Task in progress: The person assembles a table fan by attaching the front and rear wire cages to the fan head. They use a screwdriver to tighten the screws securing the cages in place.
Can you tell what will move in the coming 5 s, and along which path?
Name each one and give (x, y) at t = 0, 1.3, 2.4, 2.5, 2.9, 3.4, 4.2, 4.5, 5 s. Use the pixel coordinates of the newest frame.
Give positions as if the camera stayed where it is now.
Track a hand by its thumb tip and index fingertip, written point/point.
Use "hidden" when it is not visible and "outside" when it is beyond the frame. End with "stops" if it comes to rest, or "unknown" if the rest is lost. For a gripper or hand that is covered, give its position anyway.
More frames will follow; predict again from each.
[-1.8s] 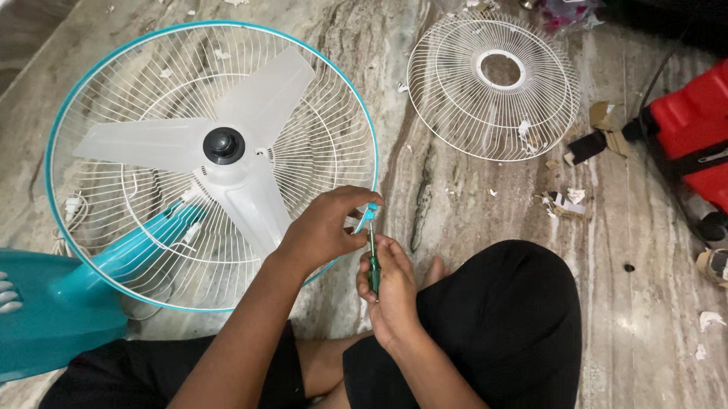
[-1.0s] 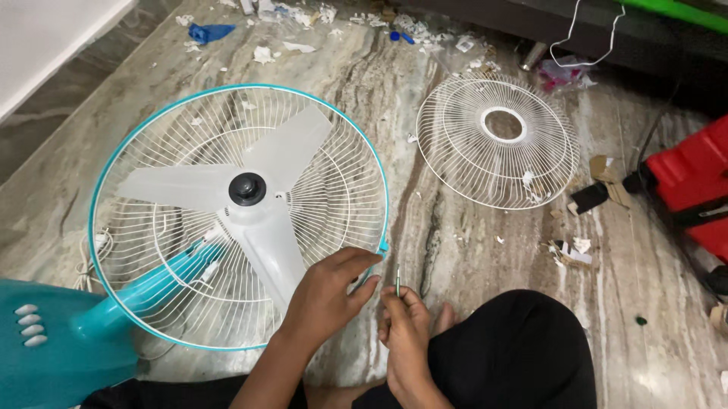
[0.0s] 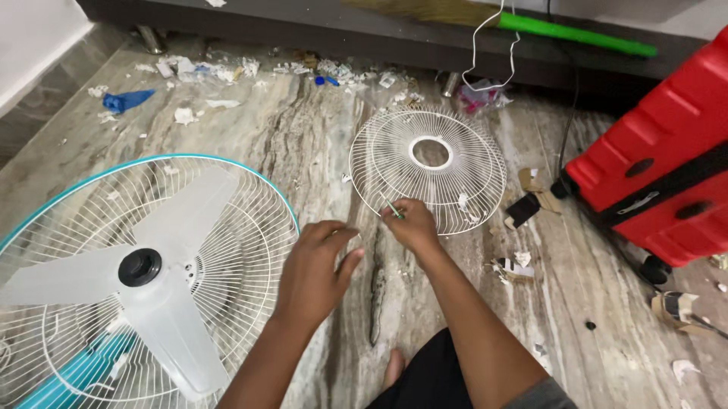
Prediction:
white wire front fan cage: (429, 167) (402, 186) (390, 186) (389, 185) (387, 185) (402, 174) (226, 169) (58, 269) (29, 319)
green-handled screwdriver: (396, 211) (391, 196) hidden hidden hidden hidden hidden hidden hidden
left hand: (361, 251)/(355, 231) (352, 211)/(320, 203) (350, 194)/(318, 198) (338, 202)/(298, 214) (343, 202)/(303, 227) (355, 185)/(312, 188) (109, 229)/(71, 205) outside outside
right hand: (383, 215)/(385, 214) (386, 203)/(387, 204) (438, 198)/(454, 198) (445, 196)/(464, 200) (436, 194)/(466, 206) (456, 186)/(484, 208) (361, 182)/(417, 190) (239, 224)/(274, 201) (201, 255)/(260, 240)

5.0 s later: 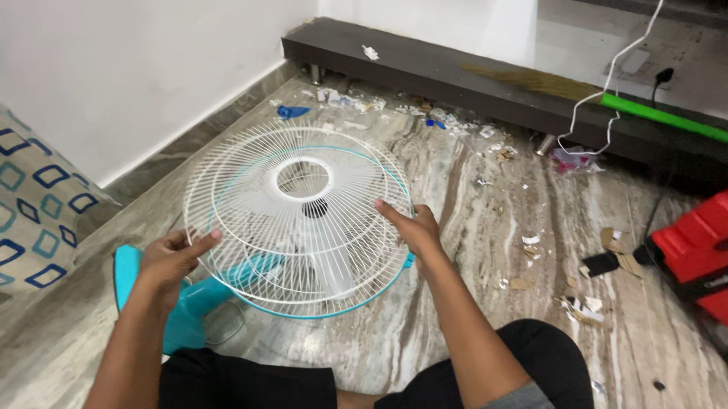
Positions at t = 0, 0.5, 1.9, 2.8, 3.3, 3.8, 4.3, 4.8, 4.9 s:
white wire front fan cage: (299, 207) (302, 217) (301, 213) (291, 198) (282, 197) (284, 194) (245, 172) (291, 216) (292, 216)
green-handled screwdriver: hidden hidden hidden (415, 233) (406, 234) (407, 240) (431, 224) (413, 207) (413, 209)
left hand: (217, 238)/(211, 240) (224, 248)/(216, 246) (218, 242)/(210, 227) (193, 229)/(192, 210) (161, 221)/(179, 224) (201, 231)/(182, 220) (153, 229)/(160, 225) (198, 231)/(187, 220) (200, 228)/(192, 218)
right hand: (375, 205)/(399, 214) (379, 215)/(406, 228) (376, 220)/(395, 236) (407, 197)/(398, 207) (386, 223)/(386, 206) (393, 215)/(389, 208) (412, 208)/(400, 208) (389, 198)/(390, 214) (391, 197)/(396, 220)

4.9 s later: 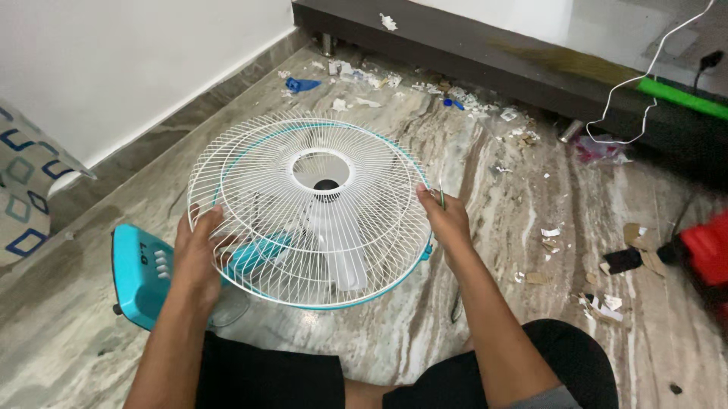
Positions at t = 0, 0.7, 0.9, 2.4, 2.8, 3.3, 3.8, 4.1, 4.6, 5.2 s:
green-handled screwdriver: (442, 200) (443, 199) (442, 200) (448, 203) (447, 216) (442, 231) (435, 215) (438, 212) (442, 204) (442, 214)
left hand: (216, 213)/(207, 201) (228, 215)/(223, 201) (230, 213)/(217, 201) (236, 212)/(211, 206) (237, 213)/(213, 202) (243, 221)/(239, 215) (249, 216)/(221, 195) (252, 211)/(231, 191) (230, 206)/(211, 195) (234, 211)/(210, 199)
right hand: (419, 186)/(422, 210) (422, 188)/(429, 195) (420, 190)/(433, 190) (424, 191)/(435, 191) (421, 191)/(418, 202) (422, 204)/(418, 218) (417, 206)/(430, 189) (422, 201)/(431, 187) (428, 198)/(432, 187) (427, 204)/(434, 193)

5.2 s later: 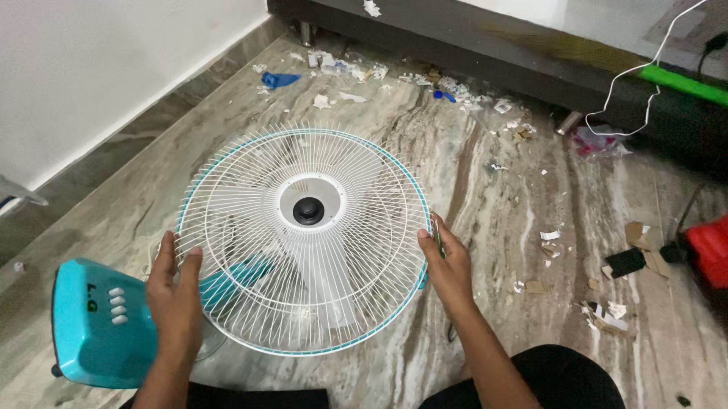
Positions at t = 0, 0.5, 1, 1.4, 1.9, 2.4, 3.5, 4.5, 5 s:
green-handled screwdriver: (439, 242) (437, 241) (432, 240) (430, 240) (431, 246) (432, 240) (436, 244) (379, 300) (428, 265)
left hand: (196, 253)/(169, 237) (189, 250)/(167, 234) (186, 250)/(167, 235) (178, 249)/(164, 230) (176, 241)/(163, 223) (177, 246)/(170, 230) (161, 249)/(163, 232) (205, 325)/(202, 315) (212, 333)/(203, 310)
right hand: (422, 233)/(429, 216) (419, 232)/(427, 215) (418, 235)/(430, 222) (419, 235)/(428, 218) (420, 235)/(428, 212) (419, 234)/(428, 213) (418, 237)/(426, 216) (340, 330)/(358, 273) (393, 256)/(416, 238)

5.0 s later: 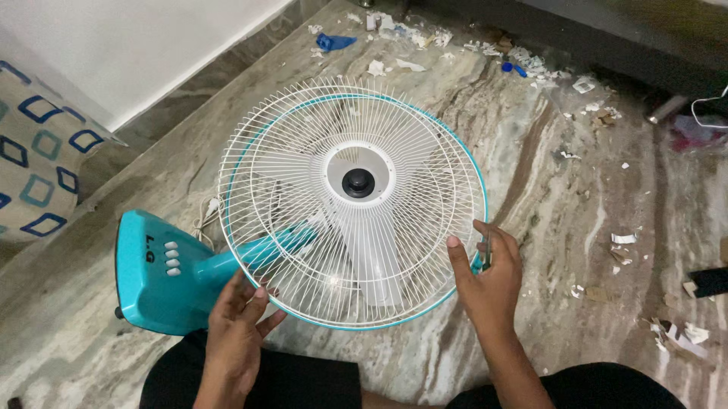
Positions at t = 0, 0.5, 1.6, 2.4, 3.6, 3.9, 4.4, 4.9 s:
green-handled screwdriver: (486, 252) (477, 245) (494, 242) (506, 236) (498, 229) (496, 229) (496, 232) (505, 249)
left hand: (262, 291)/(254, 269) (223, 189)/(218, 182) (238, 194)/(240, 219) (233, 194)/(232, 222) (230, 194)/(232, 224) (231, 192)/(234, 203) (229, 193)/(234, 206) (232, 193)/(234, 199)
right hand: (449, 238)/(475, 221) (449, 238)/(474, 217) (460, 227)/(487, 223) (463, 216)/(492, 215) (459, 214)/(484, 214) (464, 209)/(485, 211) (486, 214)/(485, 219) (487, 222)/(498, 214)

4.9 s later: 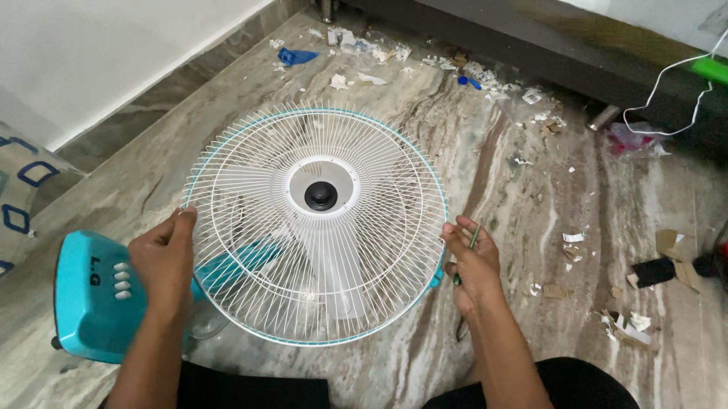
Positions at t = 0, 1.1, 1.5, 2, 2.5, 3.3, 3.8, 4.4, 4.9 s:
green-handled screwdriver: (466, 252) (450, 289) (414, 339) (390, 349) (391, 339) (381, 345) (381, 344) (386, 343) (385, 339)
left hand: (188, 210)/(191, 216) (194, 268)/(198, 256) (222, 310)/(203, 280) (252, 325)/(220, 287) (249, 322)/(229, 292) (268, 337)/(208, 295) (271, 336)/(207, 296) (274, 334)/(214, 295) (321, 343)/(260, 315)
right hand: (448, 228)/(458, 219) (450, 238)/(435, 247) (414, 286)/(414, 285) (373, 316)/(381, 300) (369, 314)/(376, 299) (347, 335)/(378, 295) (347, 335)/(379, 301) (348, 332)/(388, 299) (347, 334)/(385, 296)

